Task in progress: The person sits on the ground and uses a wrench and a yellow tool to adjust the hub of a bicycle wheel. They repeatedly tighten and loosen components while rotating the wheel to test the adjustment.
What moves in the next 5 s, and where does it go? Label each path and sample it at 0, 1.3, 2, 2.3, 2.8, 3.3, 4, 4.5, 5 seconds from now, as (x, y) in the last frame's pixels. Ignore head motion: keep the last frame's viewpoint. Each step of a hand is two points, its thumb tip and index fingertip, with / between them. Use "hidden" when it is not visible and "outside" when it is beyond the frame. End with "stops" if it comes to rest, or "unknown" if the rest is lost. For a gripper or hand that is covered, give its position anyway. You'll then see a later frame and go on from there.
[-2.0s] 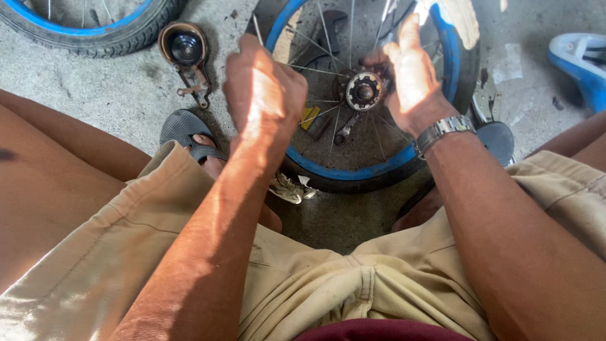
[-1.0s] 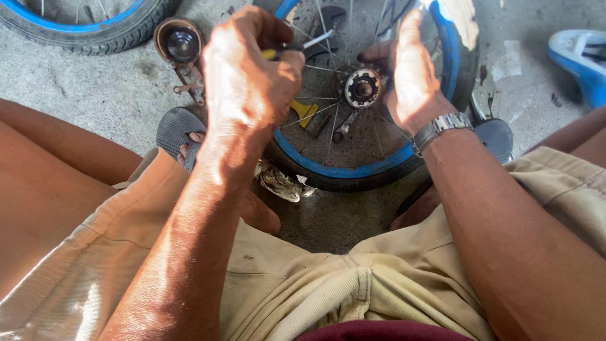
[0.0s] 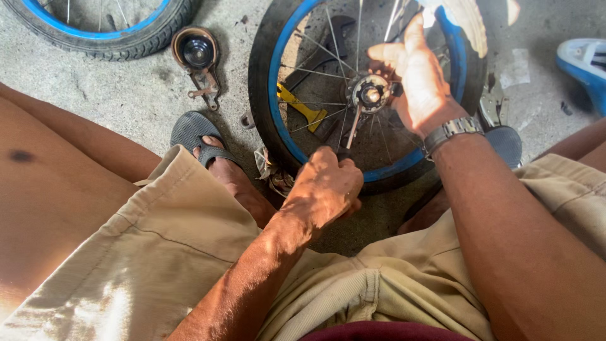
screwdriver with yellow and black handle: (346, 152) (350, 147) (332, 141) (334, 135) (343, 139) (333, 117) (342, 110) (348, 106) (334, 104)
left hand: (346, 160)/(340, 170) (353, 158)/(344, 147) (329, 147)/(319, 149) (333, 151)/(322, 151) (341, 141)/(338, 159) (336, 125)/(331, 124) (359, 86)/(351, 73) (323, 96)/(334, 91) (308, 96)/(320, 98)
right hand: (424, 17)/(371, 52) (422, 25)/(376, 50) (424, 26)/(372, 55) (422, 22)/(369, 53) (427, 22)/(369, 54) (430, 9)/(368, 48) (446, 13)/(390, 45) (456, 8)/(371, 45) (453, 14)/(371, 44)

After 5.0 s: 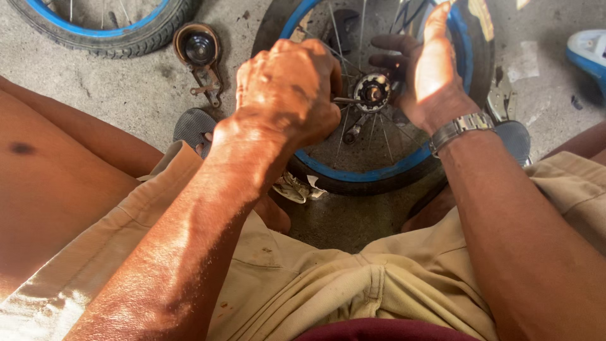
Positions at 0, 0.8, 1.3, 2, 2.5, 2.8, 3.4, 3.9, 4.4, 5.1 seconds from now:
bicycle wheel with blue rim: (372, 93) (380, 96) (374, 97) (380, 97) (372, 95) (370, 94) (366, 96) (362, 99) (361, 107) (362, 114)
screwdriver with yellow and black handle: (335, 99) (332, 128) (326, 130) (361, 156) (361, 154) (357, 149) (354, 150) (350, 151) (334, 110) (259, 92)
left hand: (309, 92)/(321, 94) (327, 133)/(336, 124) (324, 134)/(331, 127) (362, 164)/(370, 160) (363, 159)/(373, 155) (360, 151)/(372, 151) (356, 153)/(360, 152) (351, 150)/(357, 151) (333, 115)/(338, 114) (282, 129)/(260, 110)
right hand: (457, 7)/(373, 39) (463, 13)/(376, 46) (460, 14)/(374, 46) (466, 21)/(383, 50) (458, 34)/(383, 56) (450, 31)/(380, 64) (445, 34)/(397, 59) (445, 40)/(418, 52) (440, 52)/(393, 71) (407, 59)/(400, 70)

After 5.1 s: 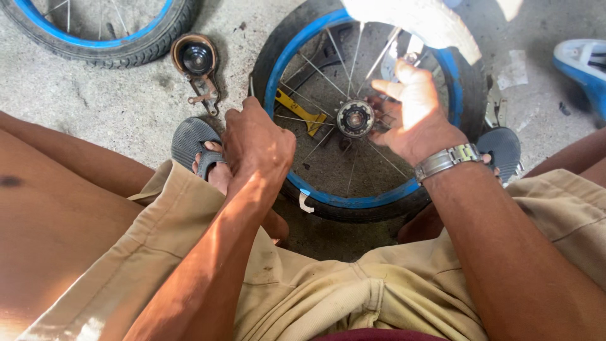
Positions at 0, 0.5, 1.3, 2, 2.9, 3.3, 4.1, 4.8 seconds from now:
bicycle wheel with blue rim: (357, 117) (353, 102) (344, 102) (340, 110) (344, 108) (347, 116) (351, 123) (351, 131)
screwdriver with yellow and black handle: (252, 96) (268, 83) (343, 155) (341, 150) (291, 129) (289, 126) (294, 129) (294, 138)
left hand: (276, 133)/(253, 114) (269, 89)/(263, 91) (340, 153)/(355, 165) (352, 153)/(357, 171) (290, 123)/(293, 130) (290, 125)/(292, 121) (295, 126)/(300, 133) (297, 133)/(300, 138)
right hand: (402, 63)/(396, 73) (426, 53)/(383, 67) (420, 60)/(381, 71) (376, 81)/(367, 91) (359, 88)/(365, 91) (357, 91)/(361, 94) (355, 95)/(371, 99) (342, 102)/(345, 101)

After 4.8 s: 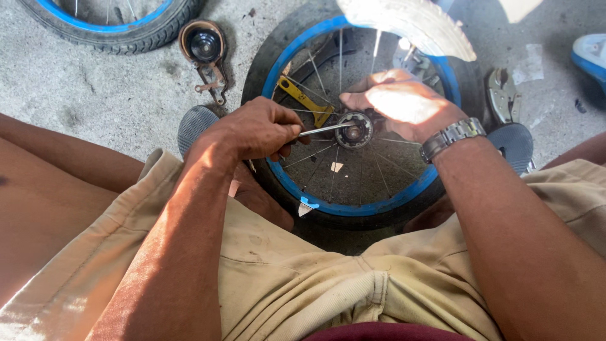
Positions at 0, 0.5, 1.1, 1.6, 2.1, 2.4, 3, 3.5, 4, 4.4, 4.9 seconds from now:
bicycle wheel with blue rim: (355, 128) (351, 118) (343, 113) (345, 120) (345, 115) (345, 113) (350, 120) (352, 128) (349, 123) (345, 117) (344, 117)
screwdriver with yellow and black handle: (297, 134) (288, 96) (264, 95) (286, 111) (303, 135) (301, 133) (292, 127) (289, 134) (286, 127) (276, 97) (258, 102)
left hand: (300, 129)/(303, 134) (285, 96)/(295, 104) (267, 102)/(274, 110) (284, 114)/(275, 114) (301, 137)/(297, 137) (302, 140)/(295, 136) (297, 134)/(294, 119) (294, 140)/(297, 130) (290, 136)/(296, 129) (277, 108)/(279, 99) (265, 112)/(268, 118)
right hand: (346, 98)/(348, 98) (358, 52)/(350, 72) (371, 65)/(375, 58) (378, 106)/(377, 119) (372, 103)/(363, 123) (367, 102)/(360, 121) (368, 100)/(363, 104) (362, 103)/(360, 109) (357, 92)/(359, 109) (358, 77)/(368, 113) (360, 82)/(362, 103)

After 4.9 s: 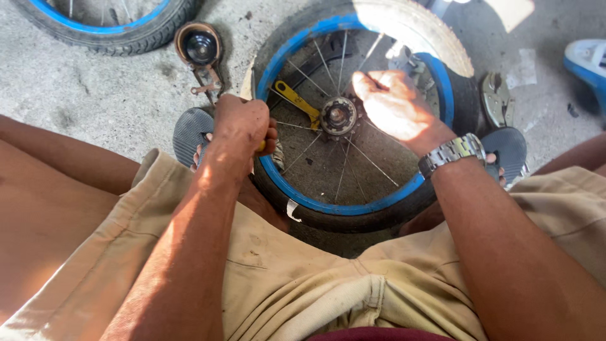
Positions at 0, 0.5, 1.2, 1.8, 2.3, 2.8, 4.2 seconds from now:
bicycle wheel with blue rim: (341, 116) (335, 121) (338, 119) (340, 113) (345, 115) (350, 120) (361, 125)
screwdriver with yellow and black handle: (254, 100) (254, 96) (279, 132) (291, 137) (282, 121) (281, 122) (291, 127)
left hand: (261, 111)/(264, 116) (257, 98)/(261, 109) (277, 136)/(277, 124) (294, 140)/(293, 130) (284, 128)/(289, 116) (282, 127)/(290, 110) (294, 132)/(305, 127)
right hand: (357, 81)/(358, 102) (375, 78)/(388, 85) (363, 113)/(340, 120) (360, 110)/(343, 113) (369, 114)/(350, 123) (370, 108)/(357, 118) (366, 66)/(374, 104)

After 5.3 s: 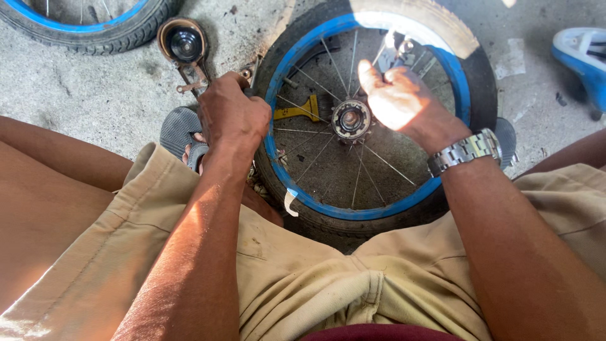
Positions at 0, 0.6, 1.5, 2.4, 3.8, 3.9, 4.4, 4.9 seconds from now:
bicycle wheel with blue rim: (354, 119) (353, 120) (355, 120) (360, 103) (350, 111) stops
screwdriver with yellow and black handle: (250, 89) (253, 88) (274, 91) (298, 112) (295, 102) (293, 99) (279, 95) (297, 104)
left hand: (251, 107)/(250, 93) (250, 95)/(252, 92) (271, 92)/(268, 86) (299, 109)/(281, 110) (294, 95)/(284, 96) (294, 85)/(286, 93) (284, 88)/(265, 94) (299, 102)/(283, 105)
right hand: (363, 62)/(377, 107) (373, 60)/(377, 104) (382, 105)/(395, 124) (391, 79)/(395, 107) (374, 87)/(381, 110) (374, 88)/(380, 110) (370, 88)/(377, 112) (373, 89)/(379, 101)

